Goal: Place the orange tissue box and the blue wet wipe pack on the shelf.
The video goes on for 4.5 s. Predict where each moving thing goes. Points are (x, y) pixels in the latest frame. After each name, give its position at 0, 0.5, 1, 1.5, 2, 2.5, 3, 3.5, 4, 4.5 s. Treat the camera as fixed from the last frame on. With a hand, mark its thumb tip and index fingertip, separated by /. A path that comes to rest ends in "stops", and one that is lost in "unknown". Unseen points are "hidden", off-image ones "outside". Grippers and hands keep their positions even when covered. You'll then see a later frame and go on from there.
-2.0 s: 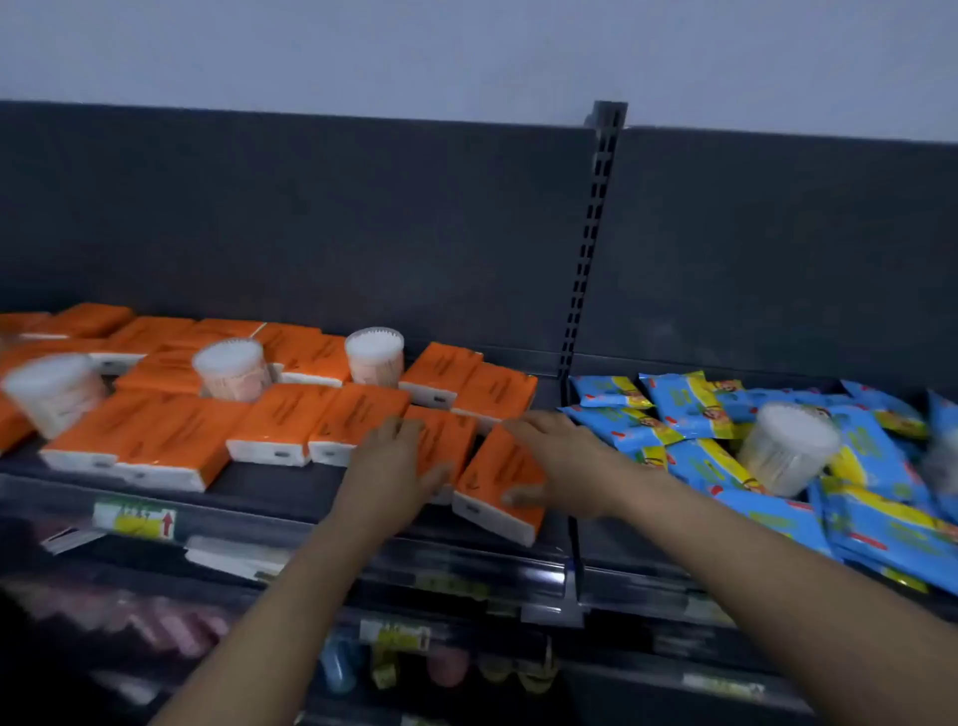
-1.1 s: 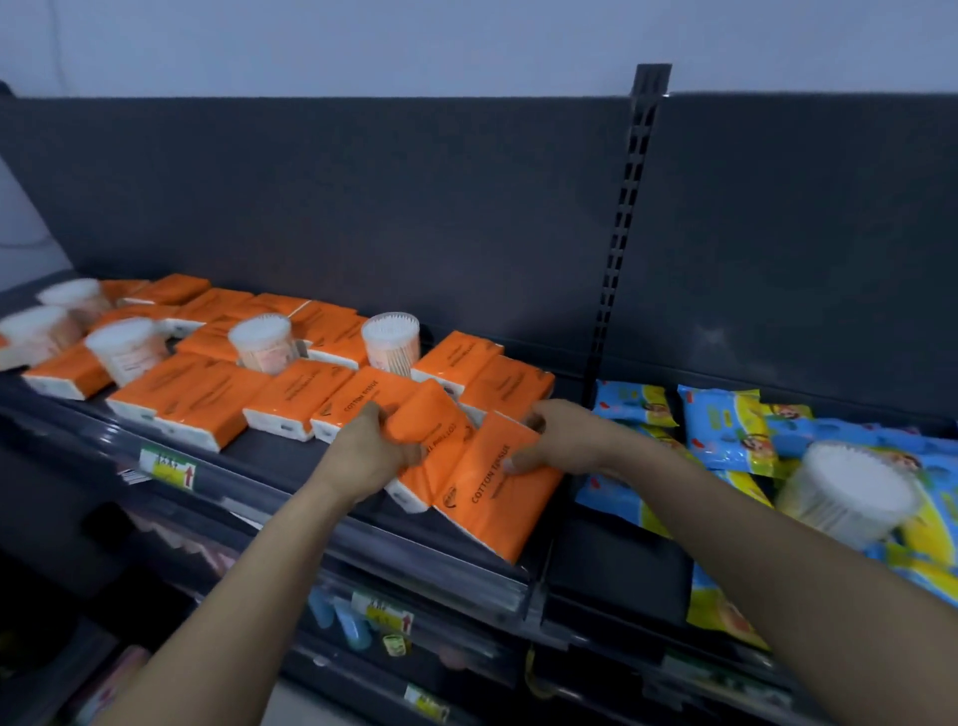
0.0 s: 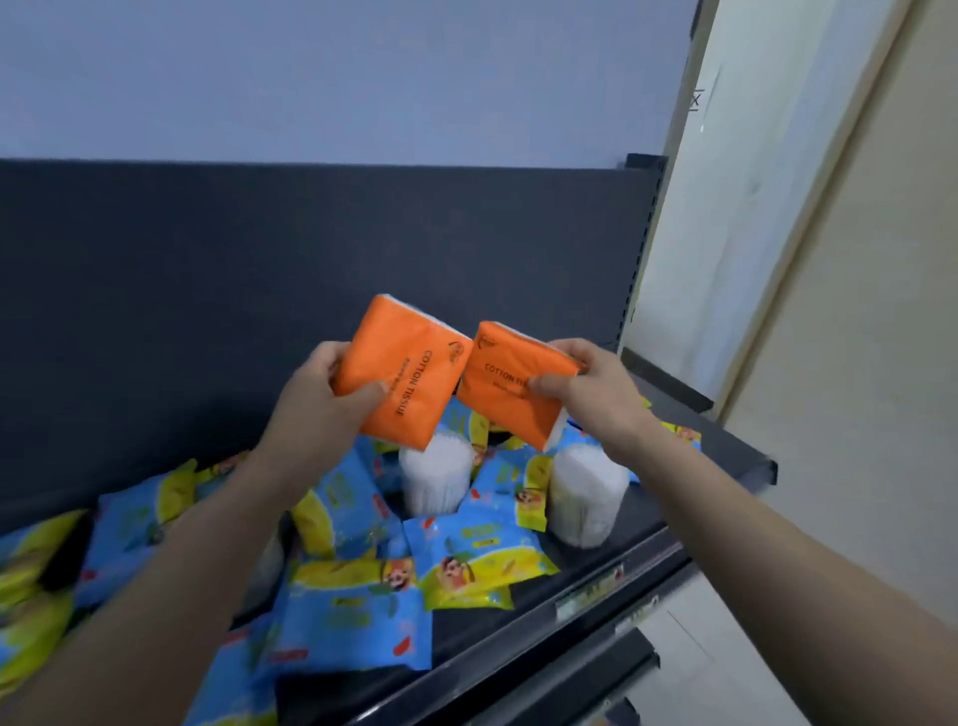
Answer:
orange tissue pack: (404, 370) (508, 337) (553, 331) (575, 334) (601, 323) stops
orange tissue pack: (513, 382) (592, 345) (607, 323) (599, 335) (607, 332) (619, 318) stops
blue wet wipe pack: hidden (576, 409) (576, 409) (576, 409) (576, 409) (585, 411) (581, 411) (592, 362) (575, 313) (503, 295)
blue wet wipe pack: hidden (612, 400) (612, 400) (612, 400) (612, 400) (607, 394) (632, 377) (637, 381) (642, 349) (555, 320)
left hand: (383, 380)/(376, 354) (474, 349)/(465, 328) (504, 351)/(500, 330) (503, 363)/(493, 340) (516, 353)/(515, 339) (578, 415)/(588, 385) (572, 410)/(587, 386) (593, 361)/(584, 345) (585, 318)/(569, 311) (486, 296)/(477, 295)
right hand: (529, 385)/(535, 358) (594, 345)/(597, 325) (600, 339)/(592, 319) (582, 340)/(581, 321) (588, 347)/(601, 326) (601, 400)/(612, 390) (635, 363)/(640, 362) (639, 358)/(635, 318) (645, 336)/(659, 306) (571, 315)/(571, 299)

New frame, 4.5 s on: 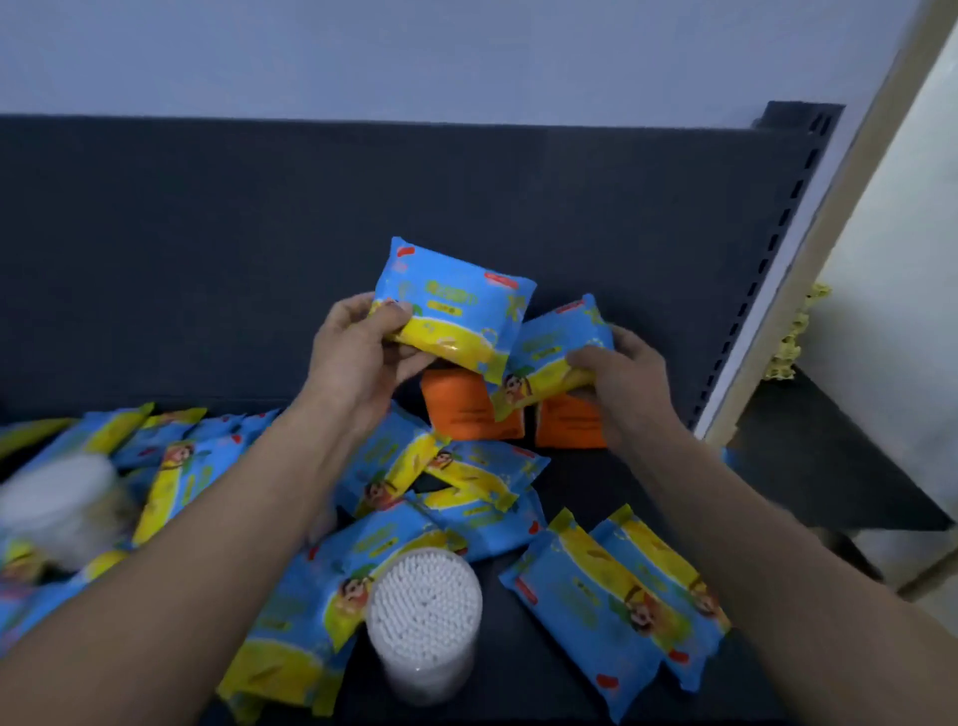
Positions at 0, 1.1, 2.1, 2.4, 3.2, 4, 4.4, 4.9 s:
blue wet wipe pack: (454, 307) outside outside outside outside outside outside outside
blue wet wipe pack: (551, 355) outside outside outside outside (8, 410) outside outside
left hand: (410, 306)/(393, 302) outside outside outside outside outside outside outside
right hand: (566, 355)/(576, 331) outside outside outside outside outside outside outside

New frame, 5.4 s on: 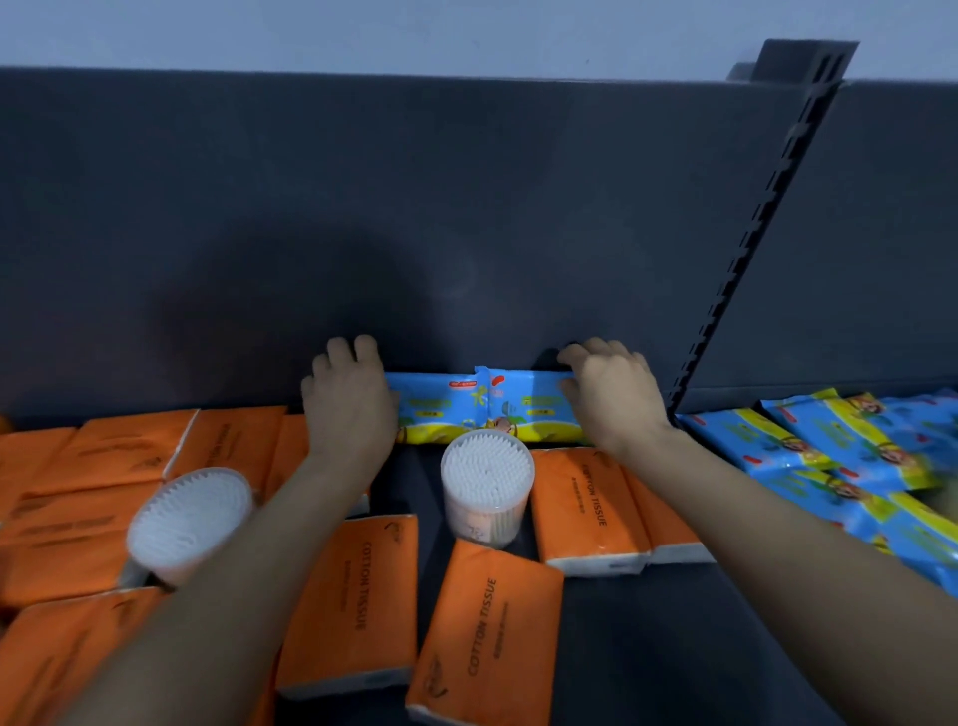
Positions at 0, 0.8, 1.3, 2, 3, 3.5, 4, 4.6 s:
orange tissue pack: (587, 509) (608, 517) (644, 479) outside outside outside outside outside
orange tissue pack: (666, 524) (759, 537) (869, 527) outside outside outside outside outside
blue wet wipe pack: (534, 404) (574, 404) stops
left hand: (393, 392)/(365, 355) (603, 512)/(542, 488) (621, 455)/(562, 441) outside outside outside outside outside
right hand: (569, 372)/(563, 353) (650, 508)/(664, 443) (726, 478)/(723, 458) outside outside outside outside outside

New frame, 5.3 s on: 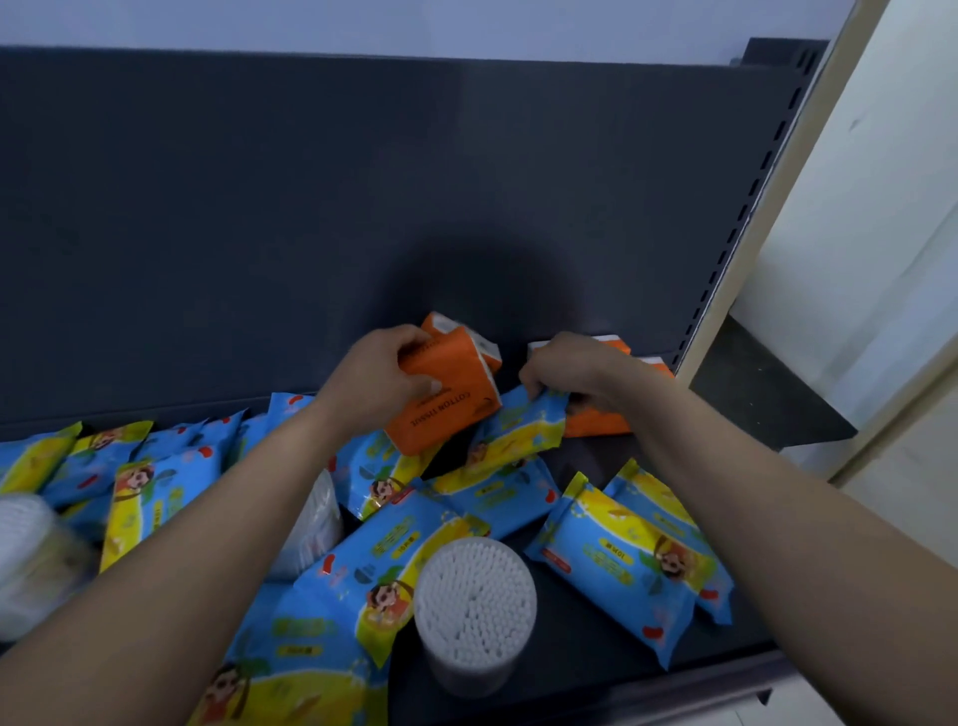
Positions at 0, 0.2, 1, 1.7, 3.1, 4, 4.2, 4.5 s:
orange tissue pack: (445, 391) (462, 388) (509, 401) (501, 409) stops
blue wet wipe pack: (518, 427) (564, 428) (616, 429) (597, 435) outside outside outside outside
blue wet wipe pack: (498, 494) (498, 494) (498, 494) (498, 491) outside outside outside outside
left hand: (442, 379)/(440, 340) (461, 378)/(453, 337) (500, 402)/(500, 345) (520, 486)/(504, 467) unknown
right hand: (535, 391)/(549, 376) (576, 386)/(583, 369) (637, 393)/(606, 380) (623, 410)/(598, 399) outside outside outside outside

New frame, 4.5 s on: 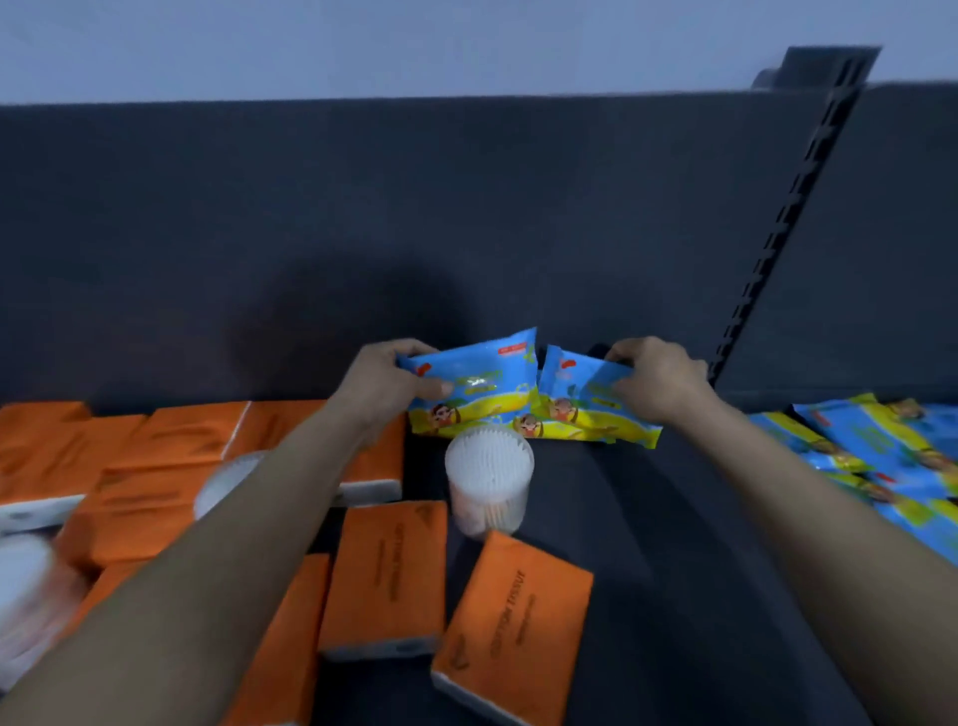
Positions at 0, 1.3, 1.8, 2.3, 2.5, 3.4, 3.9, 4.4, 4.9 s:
orange tissue pack: (386, 578) (386, 578) (386, 578) (400, 578) (400, 575) outside outside outside outside
orange tissue pack: (515, 629) (515, 629) (515, 629) (518, 638) (520, 624) outside outside outside outside
blue wet wipe pack: (599, 395) (558, 407) (581, 413) stops
blue wet wipe pack: (473, 383) (459, 405) (458, 405) (458, 405) (458, 405) (458, 405) hidden hidden hidden
left hand: (450, 398)/(446, 369) (421, 404)/(403, 366) (381, 479)/(372, 461) (393, 618)/(373, 516) (392, 608)/(371, 486) outside/(933, 570) outside outside outside
right hand: (627, 381)/(601, 368) (587, 387)/(571, 358) (540, 424)/(558, 438) (496, 650)/(519, 572) (503, 640)/(539, 545) outside outside outside outside

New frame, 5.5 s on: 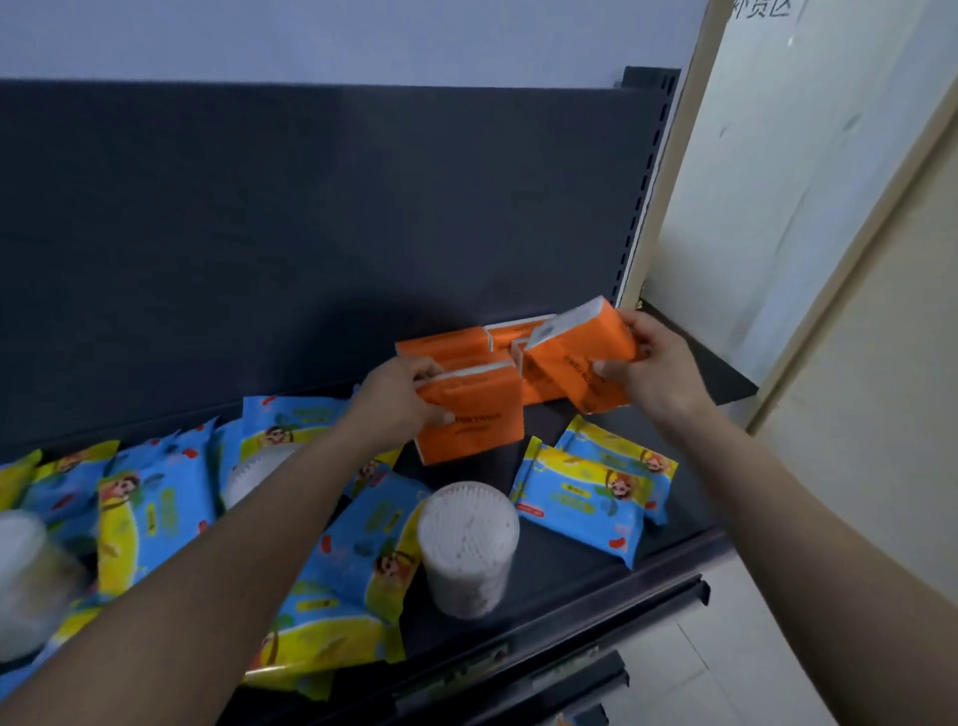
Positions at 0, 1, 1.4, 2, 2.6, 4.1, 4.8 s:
orange tissue pack: (470, 412) (480, 403) (525, 404) (525, 404) hidden hidden hidden
orange tissue pack: (584, 355) (553, 388) (575, 390) (575, 390) (575, 390) hidden hidden
blue wet wipe pack: (579, 498) (579, 498) (579, 498) (588, 505) (516, 400) hidden hidden
blue wet wipe pack: (624, 460) (624, 460) (624, 460) (639, 470) (550, 358) hidden outside
left hand: (454, 423)/(451, 394) (450, 408)/(433, 373) (518, 390)/(506, 366) (580, 527)/(535, 438) (496, 379)/(464, 376) unknown
right hand: (587, 371)/(599, 318) (559, 377)/(551, 345) (584, 360)/(591, 357) (614, 464)/(601, 443) (535, 346)/(532, 329) unknown

